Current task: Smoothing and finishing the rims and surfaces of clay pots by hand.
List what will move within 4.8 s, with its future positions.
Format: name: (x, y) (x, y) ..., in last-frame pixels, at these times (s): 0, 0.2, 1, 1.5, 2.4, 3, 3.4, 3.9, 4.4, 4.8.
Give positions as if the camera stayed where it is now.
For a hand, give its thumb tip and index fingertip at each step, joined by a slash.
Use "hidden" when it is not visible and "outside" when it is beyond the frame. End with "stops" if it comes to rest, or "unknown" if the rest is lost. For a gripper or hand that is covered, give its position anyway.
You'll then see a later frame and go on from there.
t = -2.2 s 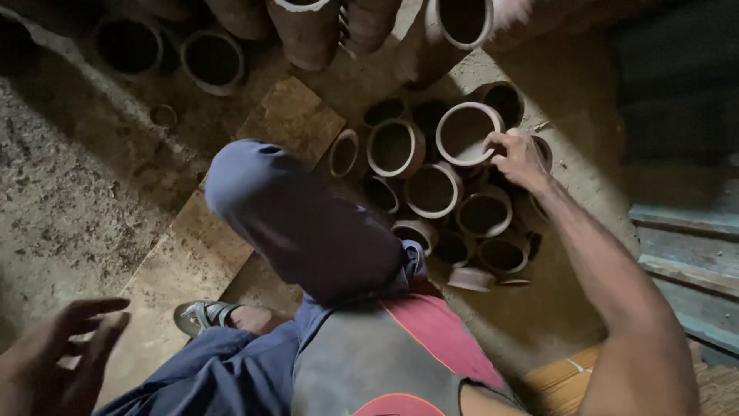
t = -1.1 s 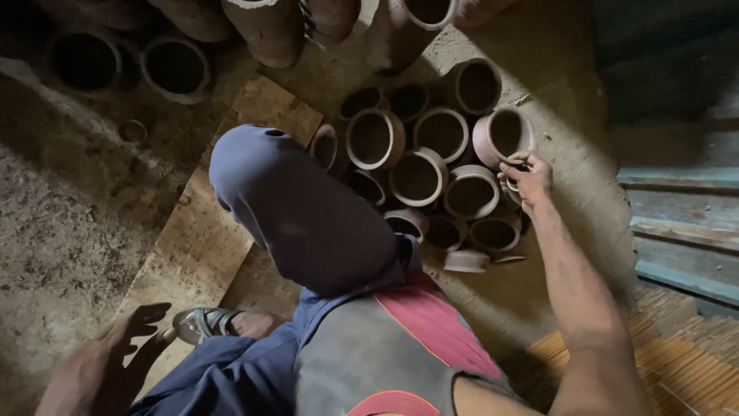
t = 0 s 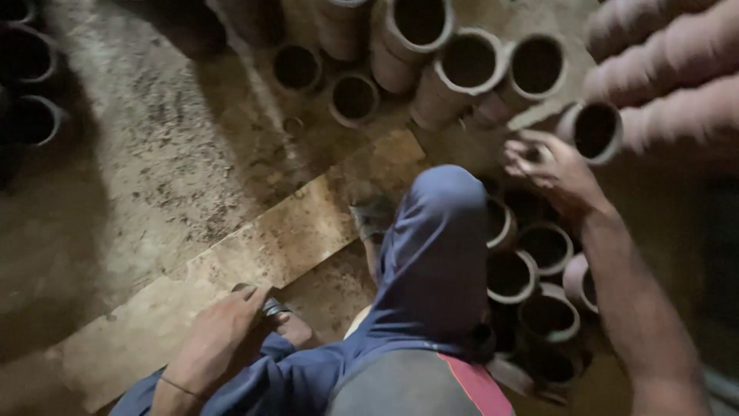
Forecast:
round brown clay pot: (353, 98) (353, 98) (366, 89) (240, 154) (271, 179) (232, 217) (260, 254) (260, 251) (269, 255) (306, 261)
small ring-shaped scraping tool: (530, 153) (419, 96) (347, 112) (287, 126) (261, 173) (268, 219) (250, 216) (283, 207) (275, 213) (287, 204)
left hand: (273, 323)/(267, 303) (268, 328)/(265, 294) (265, 328)/(257, 307) (211, 146)/(189, 139) (235, 159)/(265, 140) (308, 258)/(318, 251) (248, 269)/(239, 244) (269, 276)/(244, 245) (283, 273)/(262, 252) (310, 267)/(298, 232)
right hand: (521, 164)/(520, 135) (408, 121)/(411, 87) (362, 81)/(371, 85) (292, 93)/(273, 103) (258, 155)/(257, 164) (263, 246)/(261, 217) (250, 263)/(228, 214) (287, 210)/(280, 192) (271, 218)/(264, 198) (254, 245)/(241, 246)

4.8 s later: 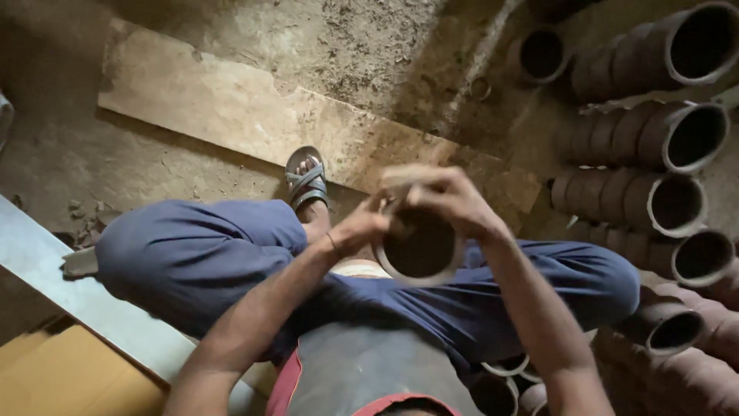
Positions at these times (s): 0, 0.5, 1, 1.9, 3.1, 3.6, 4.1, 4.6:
round brown clay pot: (418, 240) (397, 195) (414, 215) (405, 207) (420, 223) (402, 200) (409, 208) (413, 214)
small ring-shaped scraping tool: (453, 187) (463, 187) (454, 187) (463, 198) hidden (448, 204) (449, 187) (454, 186)
left hand: (398, 236)/(409, 198) (384, 218)/(377, 180) (391, 229)/(385, 186) (387, 222)/(381, 181) (408, 205)/(392, 181) (381, 213)/(371, 170) (384, 223)/(382, 172) (387, 224)/(388, 176)
right hand: (410, 197)/(394, 183) (476, 195)/(475, 170) (453, 198)/(455, 170) (476, 199)/(475, 179) (439, 175)/(427, 163) (445, 212)/(455, 190) (450, 194)/(448, 170) (456, 191)/(463, 166)

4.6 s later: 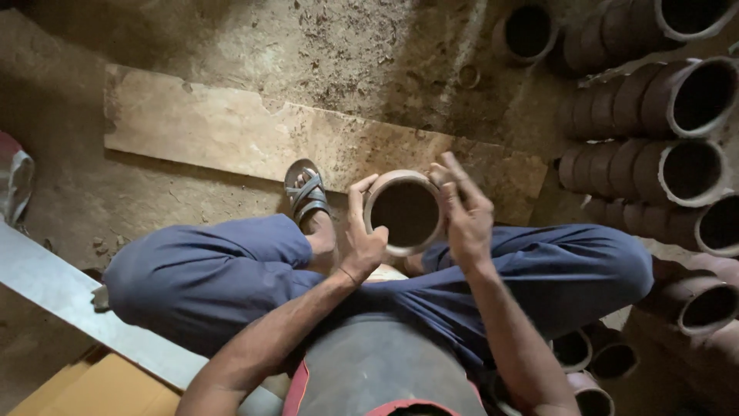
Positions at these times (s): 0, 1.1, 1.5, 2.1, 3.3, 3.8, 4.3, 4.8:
round brown clay pot: (403, 213) (428, 239) (409, 213) (418, 233) (405, 198) (422, 232) (415, 255) (397, 217)
small ring-shaped scraping tool: (441, 178) (396, 222) (455, 199) (392, 217) (456, 233) (450, 183) (406, 220) (445, 233)
left hand: (379, 226)/(374, 177) (396, 232)/(399, 195) (382, 221)/(380, 183) (394, 232)/(401, 192) (376, 211)/(375, 172) (404, 224)/(383, 190) (405, 234)/(404, 196) (374, 216)/(377, 192)
right hand: (443, 184)/(448, 156) (405, 229)/(384, 215) (458, 206)/(460, 181) (402, 232)/(379, 212) (432, 236)/(461, 204) (453, 187)/(446, 168) (397, 250)/(385, 199) (413, 244)/(450, 205)

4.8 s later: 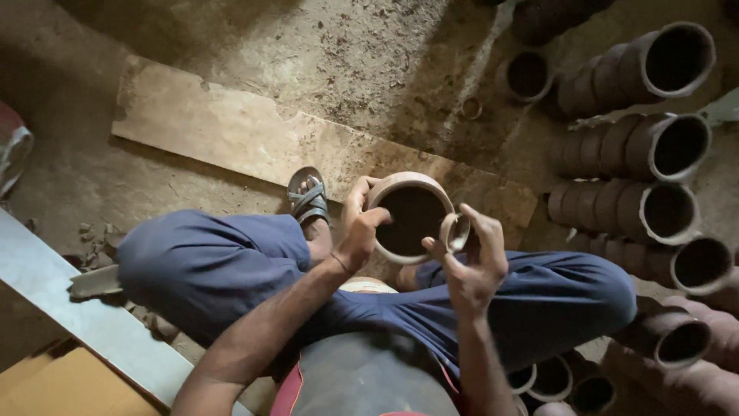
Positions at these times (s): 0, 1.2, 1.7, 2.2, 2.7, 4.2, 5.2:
round brown clay pot: (409, 217) (474, 199) (434, 211) (438, 225) (436, 233) (445, 234) (410, 218)
small ring-shaped scraping tool: (455, 232) hidden (493, 184) (490, 185) (457, 227) (479, 226) (425, 260)
left hand: (388, 214)/(392, 193) (475, 228)/(432, 156) (429, 184)/(418, 204) (404, 213)/(415, 212) (428, 209)/(436, 229) (428, 221)/(422, 247) (404, 194)/(410, 220)
right hand: (424, 241)/(462, 207) (505, 159)/(463, 152) (505, 185)/(481, 174) (491, 184)/(483, 169) (447, 248)/(454, 201) (466, 240)/(472, 203) (415, 262)/(434, 230)

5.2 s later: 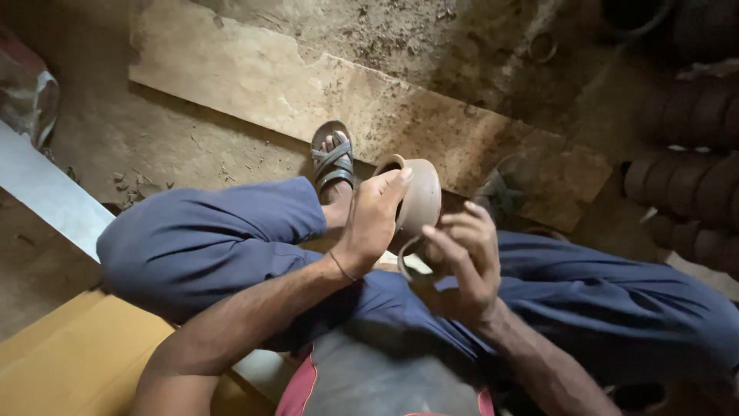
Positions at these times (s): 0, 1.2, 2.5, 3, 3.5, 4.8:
round brown clay pot: (412, 201) (437, 225) (444, 243) (444, 243) (444, 242) (440, 237)
small ring-shaped scraping tool: (420, 260) (482, 228) (460, 248) (462, 247) (461, 246) (482, 292)
left hand: (407, 172)/(413, 201) (420, 212)/(415, 234) (431, 219)/(436, 234) (433, 217)/(438, 230) (435, 217)/(442, 224) (426, 200)/(419, 225)
right hand: (410, 257)/(433, 227) (471, 240)/(490, 189) (430, 271)/(463, 213) (431, 271)/(461, 216) (435, 272)/(462, 214) (447, 293)/(477, 248)

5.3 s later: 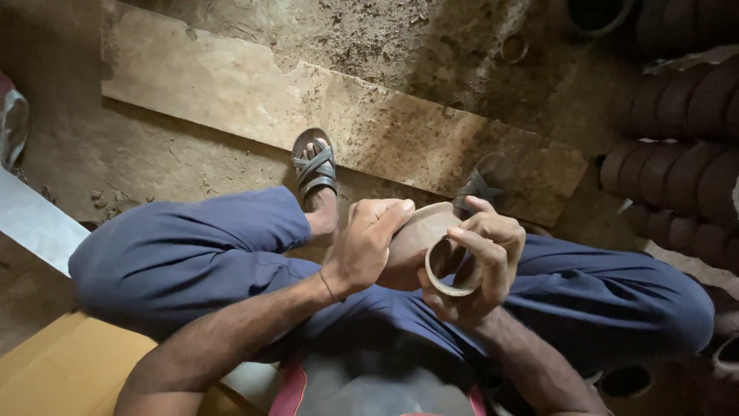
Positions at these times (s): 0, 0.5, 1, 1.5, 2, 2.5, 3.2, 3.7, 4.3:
round brown clay pot: (420, 245) (414, 243) (416, 225) (409, 210) (408, 207) (404, 207) (406, 208) (423, 213) (404, 211)
small ring-shaped scraping tool: (454, 267) (450, 270) (499, 242) (474, 205) (417, 236) (418, 212) (442, 198) (454, 192) (435, 222)
left hand: (405, 207)/(400, 227) (401, 201)/(402, 221) (386, 182)/(407, 207) (383, 176)/(403, 168) (381, 177)/(404, 169) (382, 173)/(408, 169) (384, 163)/(407, 174) (420, 208)/(414, 220) (376, 180)/(400, 183)
right hand: (414, 267)/(453, 227) (412, 263)/(453, 231) (493, 242)/(488, 217) (464, 220)/(490, 164) (394, 247)/(424, 201) (386, 234)/(426, 180) (427, 166)/(402, 166) (470, 177)/(448, 173) (418, 219)/(443, 191)

